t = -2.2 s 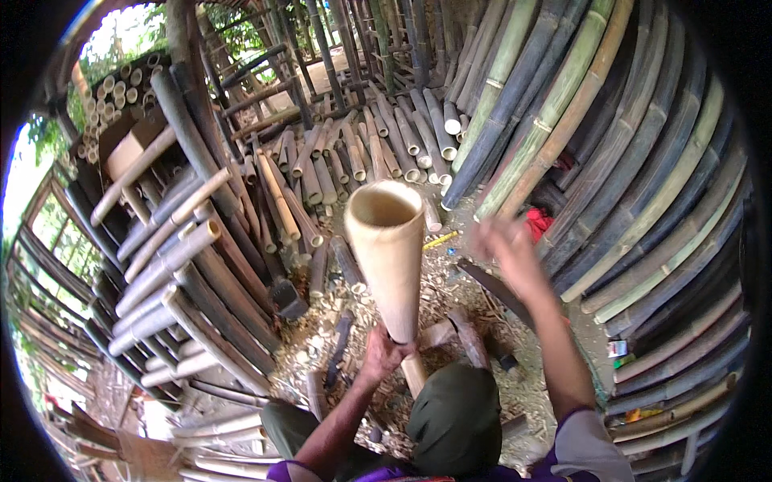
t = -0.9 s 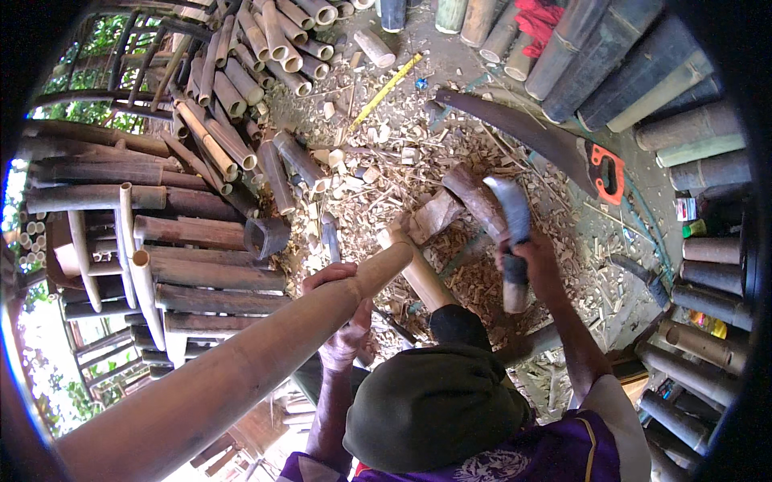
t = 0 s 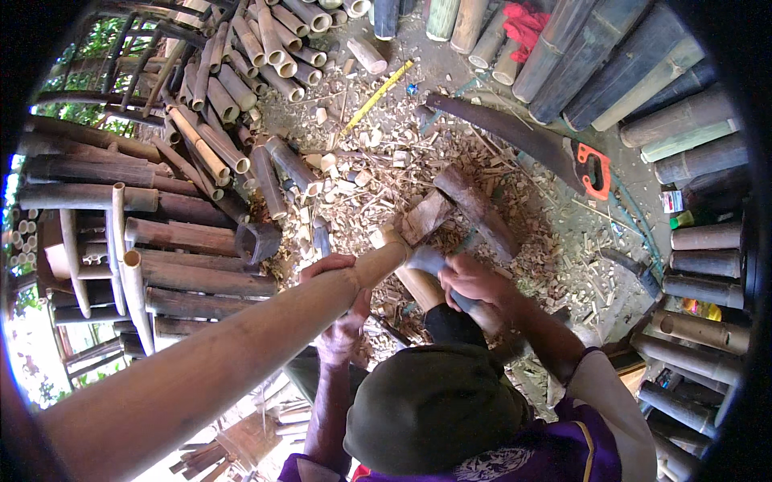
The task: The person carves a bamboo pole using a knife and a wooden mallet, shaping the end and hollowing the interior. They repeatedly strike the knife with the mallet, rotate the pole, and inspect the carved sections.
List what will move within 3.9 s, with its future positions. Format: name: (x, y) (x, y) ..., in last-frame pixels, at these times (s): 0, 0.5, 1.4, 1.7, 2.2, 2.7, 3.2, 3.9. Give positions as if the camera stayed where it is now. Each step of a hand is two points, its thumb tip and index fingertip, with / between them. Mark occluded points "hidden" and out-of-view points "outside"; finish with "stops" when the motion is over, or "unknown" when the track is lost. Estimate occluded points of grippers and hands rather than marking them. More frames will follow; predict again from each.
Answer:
tan bamboo pole: (235, 352) (217, 322) (338, 247) (255, 396) (81, 403) (238, 443) (277, 405) (218, 380)
curved machete with dark handle: (442, 270) (422, 286) hidden hidden hidden hidden hidden hidden
left hand: (370, 290)/(337, 259) (373, 288)/(345, 260) (398, 289)/(374, 251) (394, 295)/(362, 249) (392, 355)/(339, 308) (351, 324)/(314, 303) (360, 330)/(305, 304) (388, 281)/(325, 249)
right hand: (440, 276)/(444, 285) (446, 286)/(444, 273) (453, 228)/(445, 156) (266, 444)/(166, 352) (263, 479)/(189, 430) (235, 469)/(169, 399) (577, 241)/(583, 213) (313, 377)/(258, 258)

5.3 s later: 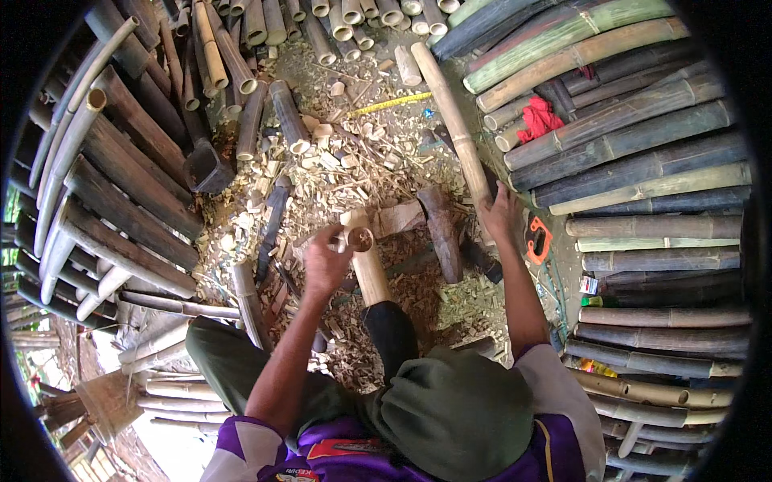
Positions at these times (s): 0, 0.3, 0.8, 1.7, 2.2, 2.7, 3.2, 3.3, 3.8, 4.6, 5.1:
green and pale bamboo pole with carved holes: (370, 271) (370, 271) (370, 271) (370, 271) (370, 271) (370, 271) (370, 271) (370, 271) (370, 271) (370, 271) (354, 221)
short dark bamboo tube: (478, 349) hidden hidden (448, 312) (375, 235) (379, 242) (371, 248) (370, 259) (365, 274) (416, 239) (447, 185)
left hand: (350, 247)/(340, 229) (320, 259)/(314, 231) (324, 252)/(320, 226) (324, 253)/(319, 222) (319, 248)/(317, 224) (329, 252)/(325, 224) (387, 260)/(371, 220) (389, 270)/(377, 235) (384, 260)/(369, 238) (429, 257)/(437, 211) (371, 273)/(364, 270)
right hand: (484, 201)/(501, 185) (469, 320)/(478, 309) (458, 328)/(477, 314) (471, 308)/(463, 306) (364, 252)/(384, 221) (365, 257)/(382, 231) (369, 229)/(345, 232) (359, 245)/(346, 256) (346, 232)/(346, 253) (453, 271)/(463, 220) (450, 242)/(466, 230)

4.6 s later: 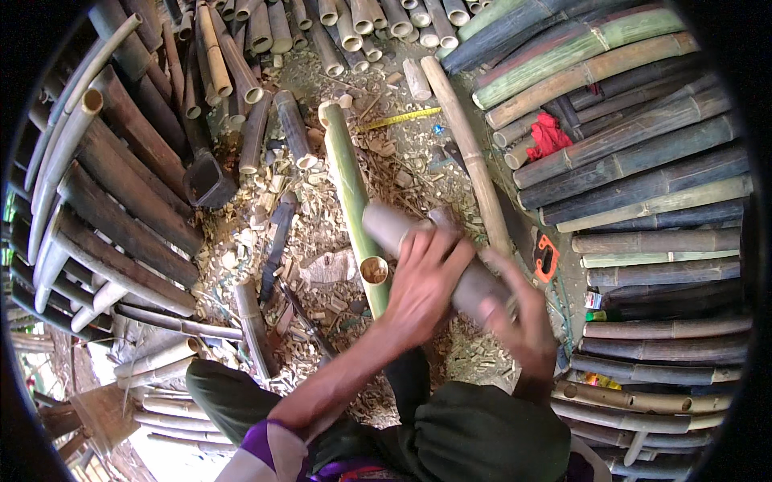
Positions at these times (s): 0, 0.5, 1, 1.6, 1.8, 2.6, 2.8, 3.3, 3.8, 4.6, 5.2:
green and pale bamboo pole with carved holes: (364, 235) (364, 240) (373, 253) (370, 259) (365, 254) (365, 249) (358, 252) (369, 272) stops
short dark bamboo tube: (437, 263) (465, 205) stops
wooden club mallet: (444, 221) (452, 246) (461, 238) (459, 237) (452, 238) (457, 239) (452, 239) (448, 246) stops
narrow chisel knife with wooden handle: (308, 321) (308, 321) (308, 321) (308, 321) (308, 321) (308, 321) (308, 321) (305, 326) (477, 292) (464, 294) (431, 271)
left hand: (449, 282)/(462, 235) (382, 294)/(374, 290) (407, 296)/(390, 290) (405, 323)/(400, 317) (401, 324)/(395, 317) (413, 315)/(403, 311) (411, 322)/(389, 310) (325, 328)/(316, 332) (336, 306)/(329, 292) (378, 333)/(394, 291) (374, 330)/(399, 289)
right hand: (481, 300)/(489, 246) (463, 263)/(478, 250) (458, 271)/(469, 270) (455, 270)/(468, 268) (452, 273)/(467, 269) (454, 272)/(471, 268) (454, 273)/(471, 267) (439, 266)/(446, 253) (469, 263)/(460, 251) (460, 277)/(450, 275) (418, 267)/(416, 264)

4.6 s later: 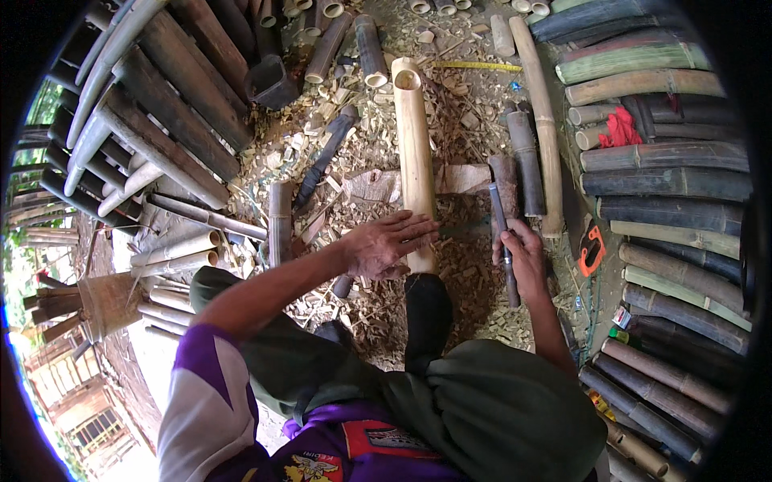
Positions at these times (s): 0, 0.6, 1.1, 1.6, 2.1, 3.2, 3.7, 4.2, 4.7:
wooden club mallet: (505, 193) (505, 193) (505, 193) (504, 196) (505, 196) hidden outside (571, 20) (573, 77)
narrow chisel knife with wooden handle: (504, 245) (479, 209) (478, 262) (431, 126) (425, 134) (428, 123) (391, 126) (428, 122) (410, 98)
left hand: (404, 265)/(432, 224) (401, 262)/(438, 227) (475, 294)/(521, 264) (471, 131)/(464, 144) (464, 132)/(445, 156) (465, 100)/(455, 120) (438, 107)/(428, 133) (462, 116)/(453, 136) (442, 124)/(442, 109)
right hand: (504, 231)/(494, 226) (463, 206)/(462, 203) (484, 221)/(478, 222) (491, 228)/(521, 220) (491, 228)/(525, 216) unknown

